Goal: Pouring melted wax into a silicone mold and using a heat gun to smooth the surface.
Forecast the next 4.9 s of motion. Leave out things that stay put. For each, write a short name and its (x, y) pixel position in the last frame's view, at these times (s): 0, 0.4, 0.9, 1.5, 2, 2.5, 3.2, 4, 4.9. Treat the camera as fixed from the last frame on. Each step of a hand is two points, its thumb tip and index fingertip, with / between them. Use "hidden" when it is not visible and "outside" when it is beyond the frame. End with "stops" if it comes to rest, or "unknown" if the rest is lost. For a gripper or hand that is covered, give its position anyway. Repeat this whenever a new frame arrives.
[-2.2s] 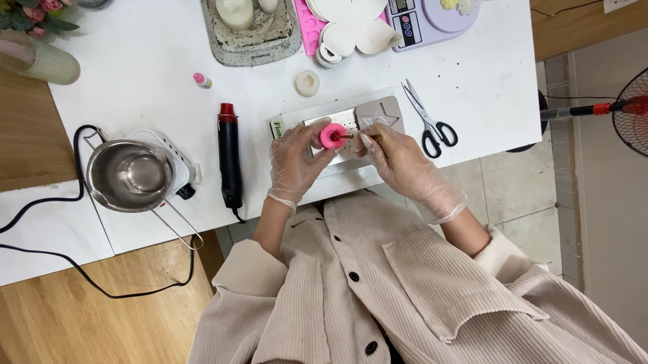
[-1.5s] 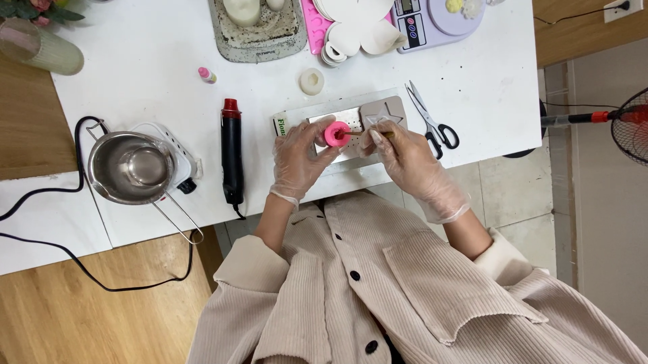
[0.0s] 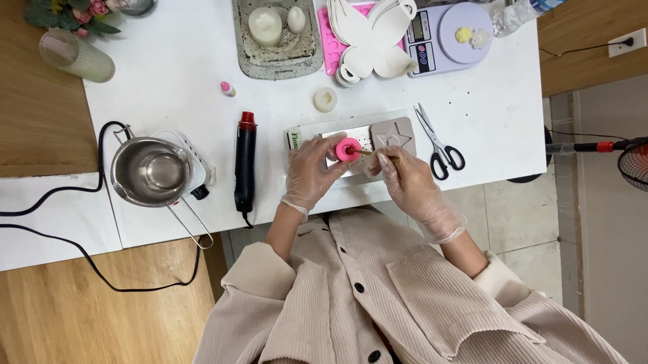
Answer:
small pink cylindrical silicone mold: (348, 150) (349, 149) (348, 148) (347, 149) (347, 147) (348, 147) (350, 150) (371, 164) (371, 164)
thin gold spoon: (375, 154) (375, 155) (375, 154) (376, 154) (378, 152) (379, 153) (385, 165) (398, 171) (403, 169)
left hand: (352, 164)/(343, 136) (350, 166)/(344, 136) (352, 164)/(343, 135) (352, 163)/(343, 135) (351, 164)/(343, 135) (352, 164)/(342, 136) (354, 171)/(343, 137) (356, 192)/(321, 152) (184, 245)/(168, 251)
right hand: (379, 159)/(376, 157) (377, 162)/(376, 160) (377, 161)/(375, 159) (379, 162)/(376, 158) (376, 162)/(374, 155) (382, 162)/(377, 154) (385, 179)/(381, 170) (391, 175)/(382, 165) (418, 142)/(407, 145)

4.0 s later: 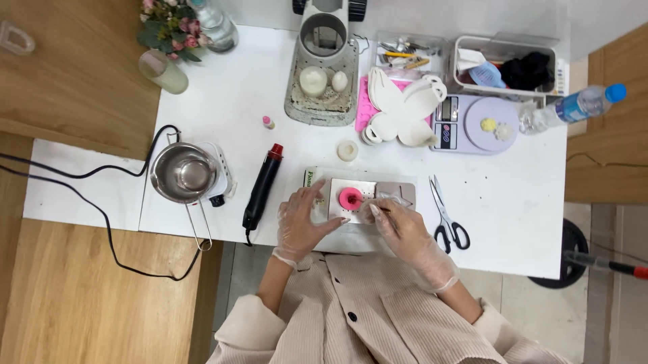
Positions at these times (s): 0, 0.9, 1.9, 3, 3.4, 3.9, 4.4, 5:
thin gold spoon: (377, 205) (381, 205) (398, 186) (397, 188) (400, 195) (389, 206) stops
left hand: (346, 223)/(324, 180) (190, 229)/(176, 233) (172, 211)/(203, 214) (236, 227)/(230, 217) (231, 223)/(226, 214) (210, 228)/(198, 213) (220, 241)/(247, 237) (218, 229)/(249, 228)
right hand: (375, 212)/(370, 203) (406, 190)/(399, 193) (453, 179)/(435, 189) (419, 189)/(411, 189) (431, 195)/(433, 197) (447, 197)/(452, 191) (281, 182)/(280, 170) (224, 122)/(228, 115)

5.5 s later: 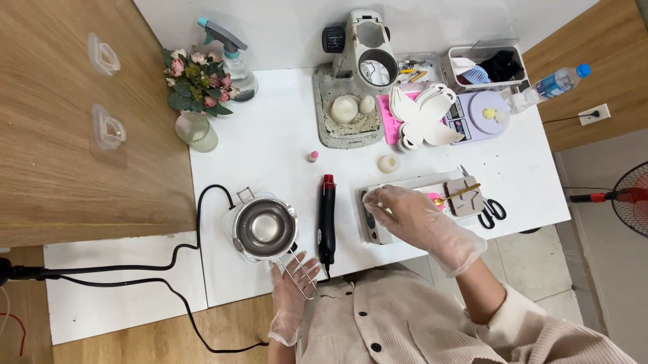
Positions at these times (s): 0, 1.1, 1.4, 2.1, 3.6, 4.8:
small round translucent mold: (388, 163) (388, 163) (388, 163) (365, 174) (300, 250) hidden
left hand: (270, 262)/(305, 254) (237, 291)/(243, 285) (283, 299)/(252, 312) outside outside outside
right hand: (370, 209)/(372, 201) (474, 149)/(470, 145) (415, 175)/(396, 153) (369, 180)/(361, 171) (313, 254)/(285, 233) (363, 196)/(357, 186)

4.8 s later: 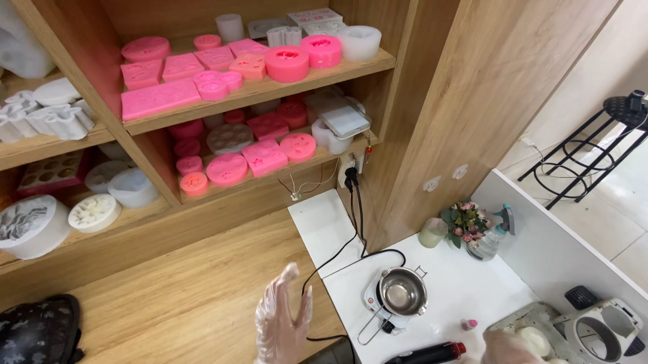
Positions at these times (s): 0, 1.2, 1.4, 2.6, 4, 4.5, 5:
large white lobed silicone mold: (330, 136) (301, 188) (286, 208) (227, 325) (244, 333) (307, 321) (333, 298)
flat round coral-pink mold: (298, 147) (255, 175) hidden hidden (252, 182) stops
flat rectangular metal tray: (337, 112) (299, 106) (281, 102) hidden hidden hidden hidden
left hand: (307, 292)/(293, 269) (308, 218)/(292, 196) (296, 232)/(277, 216) outside/(188, 337) outside/(235, 336) (319, 348)/(297, 328) (340, 315)/(325, 301)
right hand: (474, 357)/(477, 353) (340, 103)/(333, 109) (329, 107)/(319, 113) (354, 260)/(353, 255) (392, 325)/(410, 328) (390, 322)/(373, 326) (398, 328)/(394, 342)

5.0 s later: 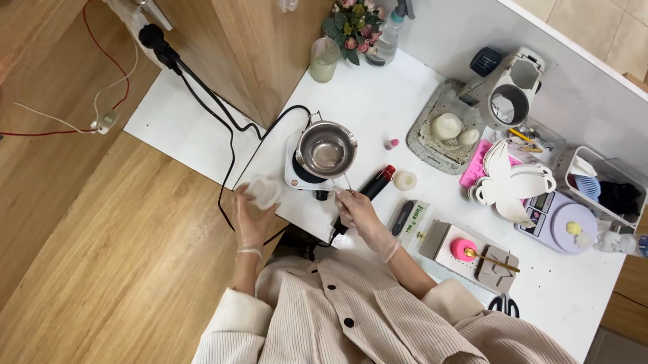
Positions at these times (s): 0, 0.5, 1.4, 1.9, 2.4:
steel melting pot with wire handle: (327, 150) (287, 153) (257, 155) (246, 157) (238, 159)
large white lobed silicone mold: (263, 192) (266, 178) stops
left hand: (278, 203)/(255, 198) (275, 211)/(241, 181) (263, 213)/(253, 192) (263, 216)/(254, 195) (265, 218)/(257, 197)
right hand: (339, 189)/(340, 202) (323, 198)/(326, 214) (320, 200)/(327, 202) (319, 200)/(324, 201) (315, 199)/(321, 200)

